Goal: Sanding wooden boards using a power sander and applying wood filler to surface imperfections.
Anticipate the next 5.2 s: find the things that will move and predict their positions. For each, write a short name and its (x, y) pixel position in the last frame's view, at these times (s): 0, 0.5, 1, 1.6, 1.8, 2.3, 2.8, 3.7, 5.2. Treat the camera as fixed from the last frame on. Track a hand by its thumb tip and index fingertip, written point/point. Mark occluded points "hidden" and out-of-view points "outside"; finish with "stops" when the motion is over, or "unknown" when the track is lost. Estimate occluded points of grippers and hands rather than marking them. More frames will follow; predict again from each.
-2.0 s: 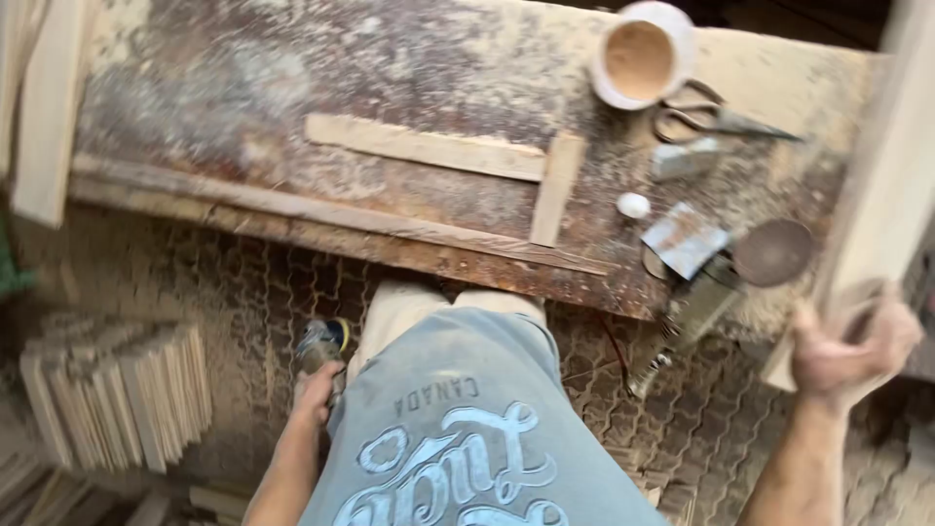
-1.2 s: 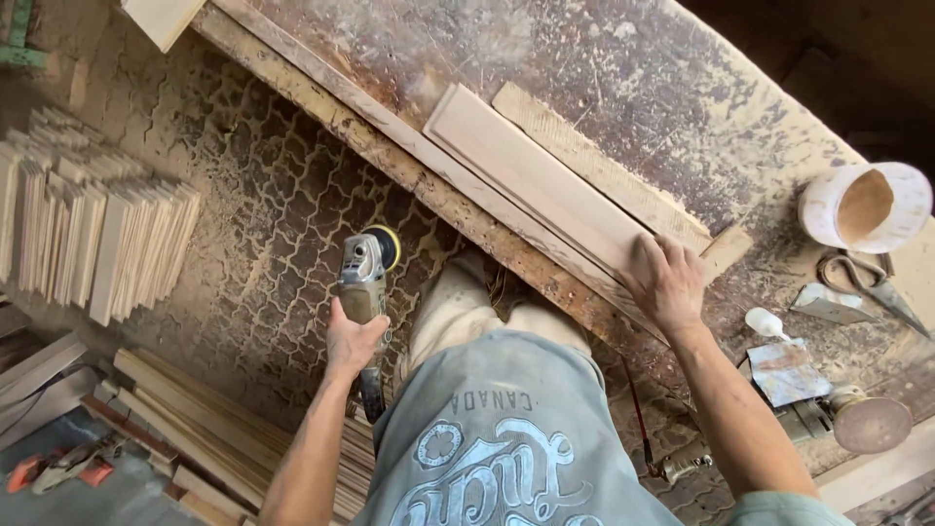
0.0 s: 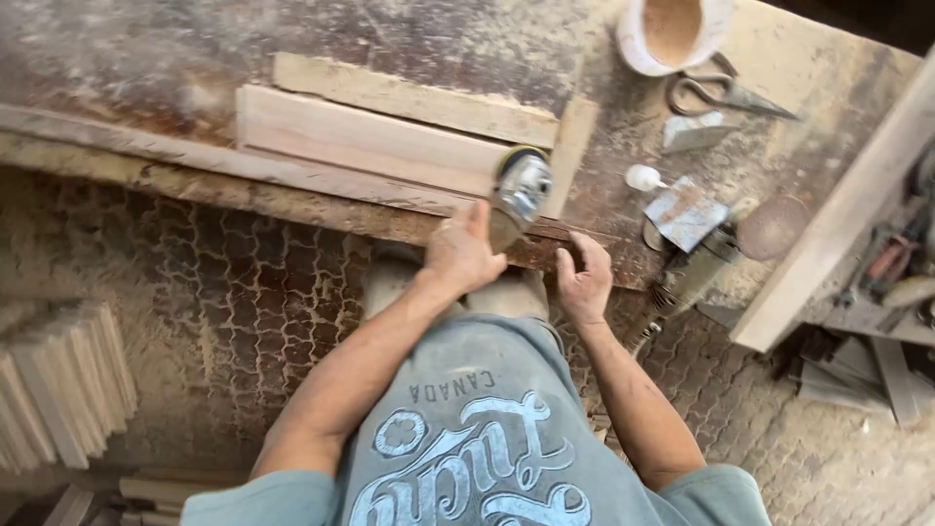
pale wooden board: (387, 145) (407, 152) (385, 146) (391, 144) (388, 144) (377, 152) (321, 159) outside hidden
pale wooden board with dark streaks: (847, 197) (847, 197) (847, 197) (847, 197) (847, 197) (847, 197) hidden hidden (915, 199)
power sander with yellow disc: (507, 219) (266, 174) (503, 233) (250, 199) (386, 231) (309, 207) (205, 337) (206, 352) hidden
left hand: (501, 259)/(480, 210) (307, 206)/(252, 178) (486, 272)/(472, 235) (286, 229)/(235, 207) (395, 271)/(359, 238) (328, 246)/(295, 220) (234, 331)/(221, 335) (220, 350)/(227, 351) unknown
right hand: (559, 250)/(571, 232) (544, 170)/(553, 154) (551, 162)/(550, 151) (543, 167)/(556, 150) (544, 161)/(553, 147) (500, 163)/(505, 133) (431, 159)/(452, 140) outside (793, 316)/(794, 335)

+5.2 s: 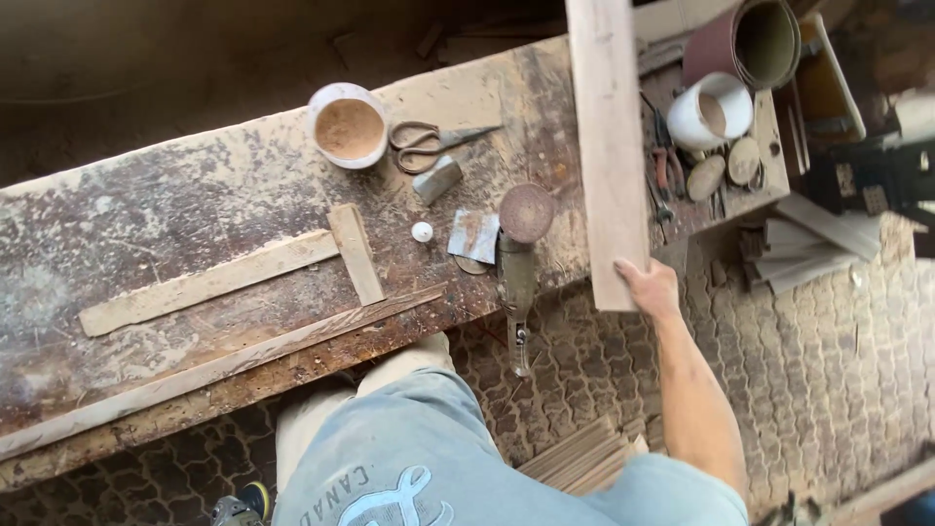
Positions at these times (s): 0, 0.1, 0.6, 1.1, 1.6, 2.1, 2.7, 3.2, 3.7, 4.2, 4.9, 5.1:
pale wooden board with dark streaks: (609, 139) (616, 129) (217, 319) (195, 330) (197, 319) (179, 334) (174, 339) (174, 339) (174, 339) (153, 350) (178, 343) (178, 343)
small white glue bottle: (422, 232) (422, 232) (422, 232) (422, 232) (422, 232) (422, 232) (422, 232) (422, 232) (422, 232) (422, 232) (422, 236) (362, 253)
right hand: (612, 267)/(630, 279) (616, 265)/(643, 279) (353, 302)/(380, 280) (318, 309)/(280, 270) (308, 311)/(260, 280) (250, 349)/(211, 335) outside (205, 431)/(207, 386) (334, 424)/(338, 390) (298, 322)/(311, 304) (405, 245)/(423, 211) (347, 272)/(354, 245)

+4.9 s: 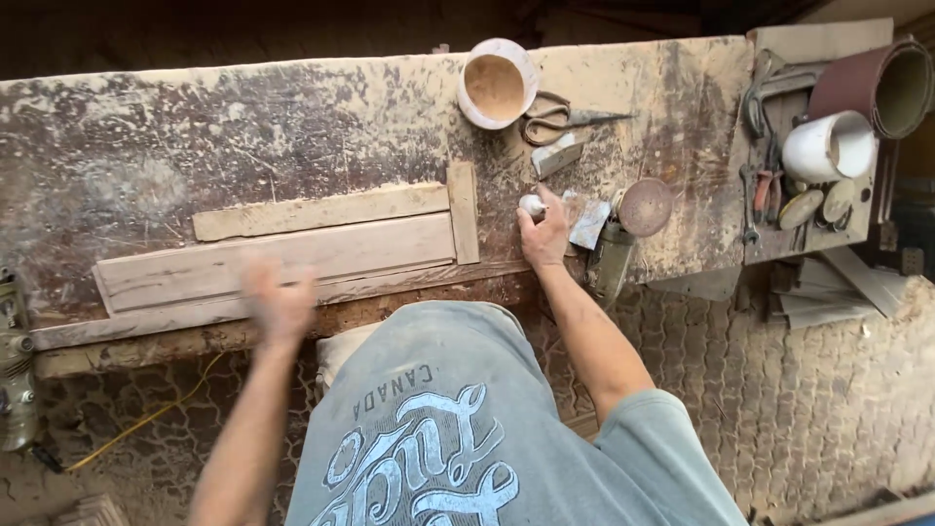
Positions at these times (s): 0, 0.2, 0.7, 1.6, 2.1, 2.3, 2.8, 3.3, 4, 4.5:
small white glue bottle: (532, 206) (479, 211) (447, 296) (471, 305) (398, 317) (379, 314) (226, 345) (131, 368) (90, 375) (68, 351)
white plastic tub of wood filler: (497, 85) (497, 85) (497, 85) (497, 85) (497, 85) (497, 85) (349, 117) (366, 121) (281, 141) (281, 141)
left hand: (309, 262)/(270, 254) (434, 269)/(407, 241) (450, 305)/(458, 312) (475, 312)/(463, 317) (401, 335)/(407, 326) (386, 337)/(386, 322) (239, 334)/(238, 338) (138, 360)/(142, 362) (101, 365)/(103, 372) (77, 345)/(82, 348)
right hand: (514, 211)/(542, 182) (465, 227)/(475, 202) (471, 320)/(459, 287) (489, 301)/(493, 294) (536, 277)/(545, 276) (492, 151)/(495, 150) (349, 138)/(357, 139) (359, 112)/(364, 114) (156, 318)/(128, 284) (159, 340)/(147, 274)

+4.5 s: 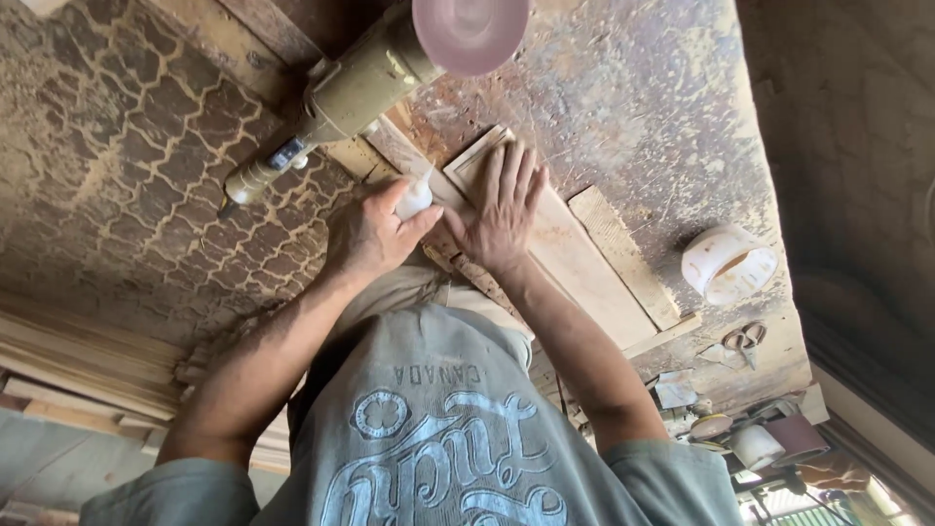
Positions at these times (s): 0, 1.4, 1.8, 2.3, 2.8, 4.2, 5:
small white glue bottle: (415, 197) (426, 202) (442, 208) (463, 206) (461, 200) (449, 213) (493, 238)
left hand: (439, 214)/(416, 196) (441, 214)/(420, 200) (452, 218)/(437, 219) (471, 215)/(453, 221) (469, 208)/(454, 215) (455, 220)/(440, 227) (500, 249)/(481, 251)
right hand: (434, 215)/(492, 157) (468, 253)/(512, 191) (471, 246)/(520, 180) (505, 263)/(556, 213) stops

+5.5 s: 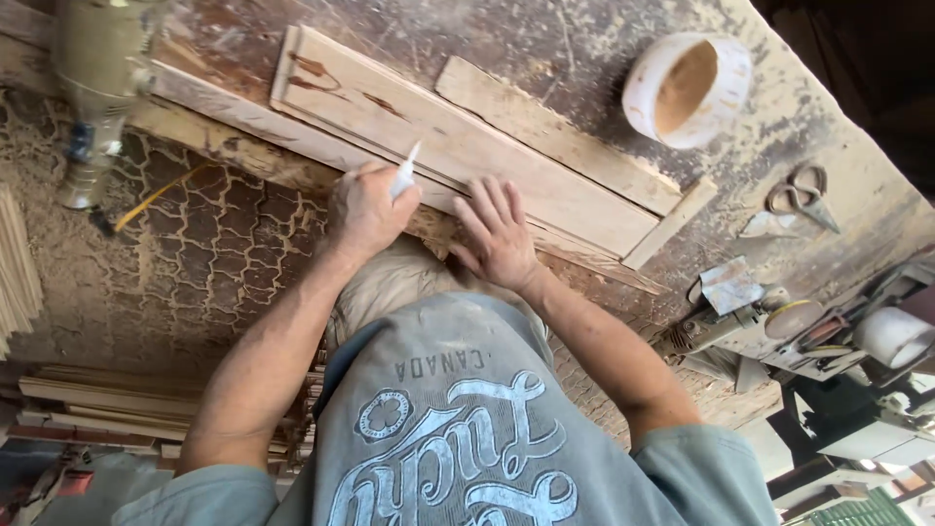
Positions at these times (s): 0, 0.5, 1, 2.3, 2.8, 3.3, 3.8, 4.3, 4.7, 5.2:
small white glue bottle: (402, 177) (489, 226) (449, 224) (260, 206) (437, 217) (438, 227) (261, 37) outside outside outside
pale blue sandpaper piece: (729, 285) (729, 285) (729, 285) (729, 285) (729, 285) (745, 294) (561, 176) (431, 140) (338, 105) (309, 69)
left hand: (415, 186)/(397, 193) (499, 235)/(478, 235) (468, 230)/(451, 236) (295, 210)/(277, 214) (447, 236)/(439, 217) (456, 244)/(444, 225) (284, 66)/(289, 46) outside outside/(247, 0) outside
right hand: (450, 243)/(461, 193) (564, 267)/(628, 226) (671, 103)/(671, 98) (348, 150)/(341, 110) (682, 288)/(714, 268) (730, 268)/(728, 269) (533, 207)/(542, 177) (408, 136)/(404, 122) (307, 125)/(297, 86) (280, 88)/(266, 42)

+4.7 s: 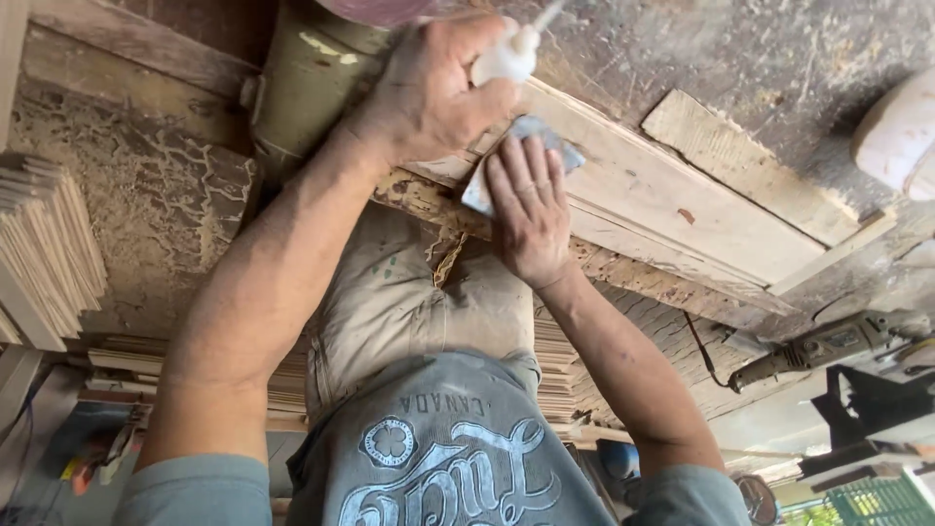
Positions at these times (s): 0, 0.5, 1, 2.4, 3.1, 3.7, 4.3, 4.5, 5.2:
small white glue bottle: (507, 58) (504, 40) (521, 37) (491, 191) (484, 190) (511, 209) (480, 209) (462, 204) (478, 273)
pale blue sandpaper piece: (523, 165) (502, 132) (485, 133) (665, 197) (662, 195) (664, 195) (663, 194) (662, 194) (613, 179)
left hand: (517, 81)/(490, 85) (509, 76)/(507, 67) (524, 60)/(515, 58) (507, 202)/(493, 209) (500, 197)/(489, 209) (520, 217)/(508, 228) (491, 215)/(481, 226) (474, 211)/(465, 222) (496, 285)/(479, 284)
right hand: (488, 187)/(488, 150) (469, 152)/(465, 105) (476, 142)/(473, 100) (632, 238)/(631, 199) (629, 237)/(629, 198) (626, 238)/(631, 198) (630, 236)/(631, 198) (628, 239)/(631, 197) (565, 215)/(587, 175)

